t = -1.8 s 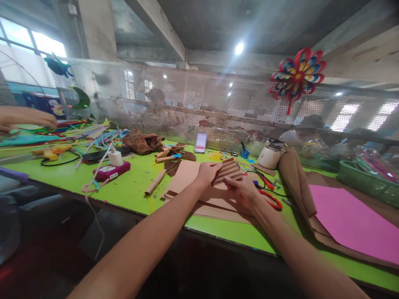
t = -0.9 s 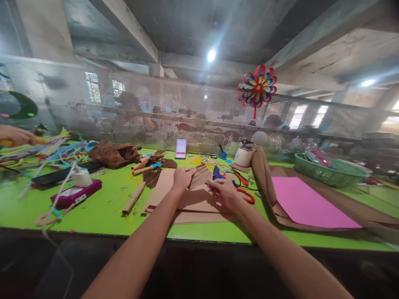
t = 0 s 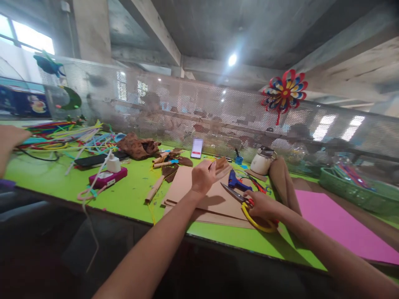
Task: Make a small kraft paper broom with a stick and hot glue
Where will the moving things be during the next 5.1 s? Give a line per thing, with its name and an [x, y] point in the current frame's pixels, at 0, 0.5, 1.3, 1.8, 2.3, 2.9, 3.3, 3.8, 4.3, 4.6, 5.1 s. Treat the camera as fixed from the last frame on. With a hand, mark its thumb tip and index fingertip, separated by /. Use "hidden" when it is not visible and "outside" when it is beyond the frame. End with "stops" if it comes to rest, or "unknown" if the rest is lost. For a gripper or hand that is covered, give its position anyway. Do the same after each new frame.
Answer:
pleated kraft paper piece: [221, 168] [219, 163] [257, 160] [252, 166] [253, 167] [253, 171] [249, 174] [246, 175] [244, 181] [252, 196] [251, 198]
red and yellow scissors: [247, 205] [259, 209] [254, 220] [253, 222] [255, 224] [256, 222] [256, 225] [255, 229] [254, 234] [260, 235] [262, 239]
left hand: [215, 164]/[214, 169] [212, 159]/[211, 167] [244, 159]/[242, 168] [241, 158]/[238, 172] [241, 161]/[238, 171] [241, 163]/[238, 173] [239, 163]/[237, 173] [236, 165]/[234, 176] [235, 171]/[234, 183] [241, 183]/[240, 195] [244, 185]/[242, 198]
right hand: [252, 211]/[244, 198] [252, 216]/[244, 205] [246, 217]/[238, 209] [247, 222]/[238, 210] [249, 221]/[239, 210] [252, 221]/[240, 210] [250, 222]/[240, 212] [249, 227]/[240, 217] [247, 229]/[238, 221] [254, 229]/[242, 223] [253, 235]/[243, 228]

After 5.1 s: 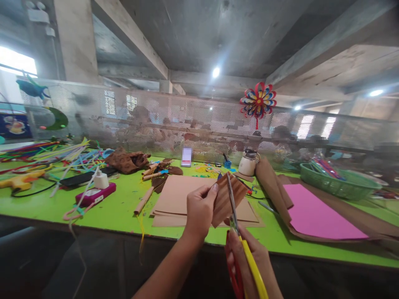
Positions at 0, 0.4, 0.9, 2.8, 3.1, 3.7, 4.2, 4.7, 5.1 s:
pleated kraft paper piece: [227, 198] [232, 205] [236, 214] [204, 180] [208, 197] [212, 199] [213, 204] [214, 201] [217, 199]
red and yellow scissors: [237, 233] [240, 234] [243, 234] [258, 199] [254, 192] [255, 188] [245, 180] stops
left hand: [220, 186]/[220, 198] [226, 193]/[224, 206] [229, 201]/[228, 217] [205, 175]/[206, 180] [213, 188]/[207, 194] [212, 193]/[209, 200] [213, 194]/[210, 201] [214, 193]/[211, 200] [219, 192]/[212, 200]
right hand: [229, 229]/[225, 226] [231, 234]/[228, 231] [237, 236]/[229, 235] [248, 195]/[252, 188] [253, 190]/[257, 187] [255, 188]/[260, 182] [243, 176]/[241, 173] [243, 166]/[242, 166] [221, 188]/[221, 186]

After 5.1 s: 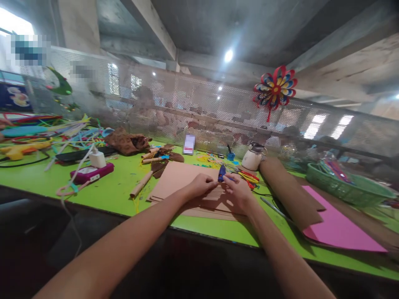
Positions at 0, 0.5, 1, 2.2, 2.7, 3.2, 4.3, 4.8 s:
left hand: [220, 183]/[211, 191] [220, 183]/[213, 189] [219, 184]/[216, 191] [219, 184]/[215, 192] [219, 189]/[222, 194] [220, 185]/[220, 192] [224, 186]/[221, 193] [223, 186]/[219, 195]
right hand: [223, 179]/[222, 178] [226, 180]/[228, 181] [223, 186]/[224, 179] [226, 181]/[226, 183] [230, 178]/[231, 183] [222, 186]/[221, 188] [226, 183]/[225, 182] [226, 183]/[224, 183]

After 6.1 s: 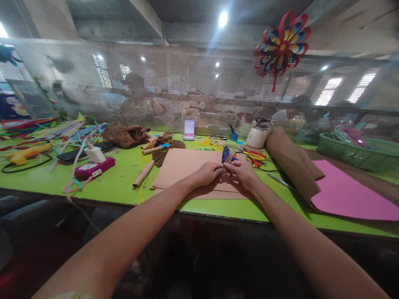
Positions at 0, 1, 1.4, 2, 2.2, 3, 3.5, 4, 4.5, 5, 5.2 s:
right hand: [224, 165]/[227, 169] [225, 165]/[227, 170] [226, 165]/[225, 168] [227, 164]/[227, 166] [226, 164]/[227, 166] [227, 162]/[231, 166] [242, 153]/[242, 158] [227, 162]/[227, 164] [228, 162]/[228, 162] [224, 165]/[223, 168] [224, 166]/[223, 167]

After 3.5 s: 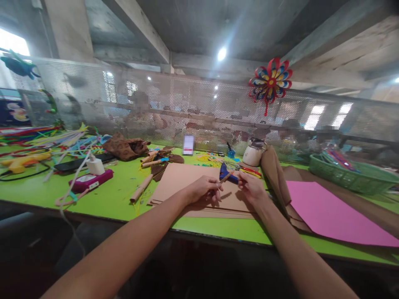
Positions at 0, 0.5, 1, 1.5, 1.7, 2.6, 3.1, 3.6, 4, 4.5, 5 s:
right hand: [241, 171]/[241, 176] [226, 179]/[226, 181] [227, 179]/[227, 180] [223, 182]/[222, 185] [224, 183]/[223, 184] unknown

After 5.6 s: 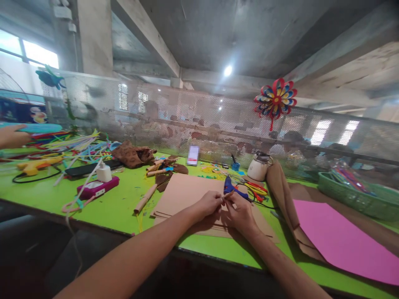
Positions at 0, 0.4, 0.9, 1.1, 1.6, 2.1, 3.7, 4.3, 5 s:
pleated kraft paper piece: [228, 194] [225, 196] [232, 185] [232, 184] [231, 192] [231, 191] [233, 204] [229, 195] [236, 182]
small paper broom with yellow string: [152, 191] [152, 191] [152, 191] [152, 191] [152, 191] [152, 191] [150, 197] [149, 181] [209, 174]
left hand: [224, 203]/[223, 208] [222, 202]/[220, 207] [225, 198]/[226, 203] [224, 196]/[226, 201] [228, 200]/[225, 207] [227, 197]/[224, 204] [156, 190]/[146, 193] [152, 183]/[146, 186] [214, 178]/[216, 180]
right hand: [225, 201]/[223, 202] [223, 201]/[221, 205] [231, 193]/[229, 199] [237, 190]/[231, 197] [228, 198]/[227, 204] [228, 196]/[226, 201] [232, 203]/[229, 205] [231, 203]/[228, 206] [233, 195]/[231, 195]

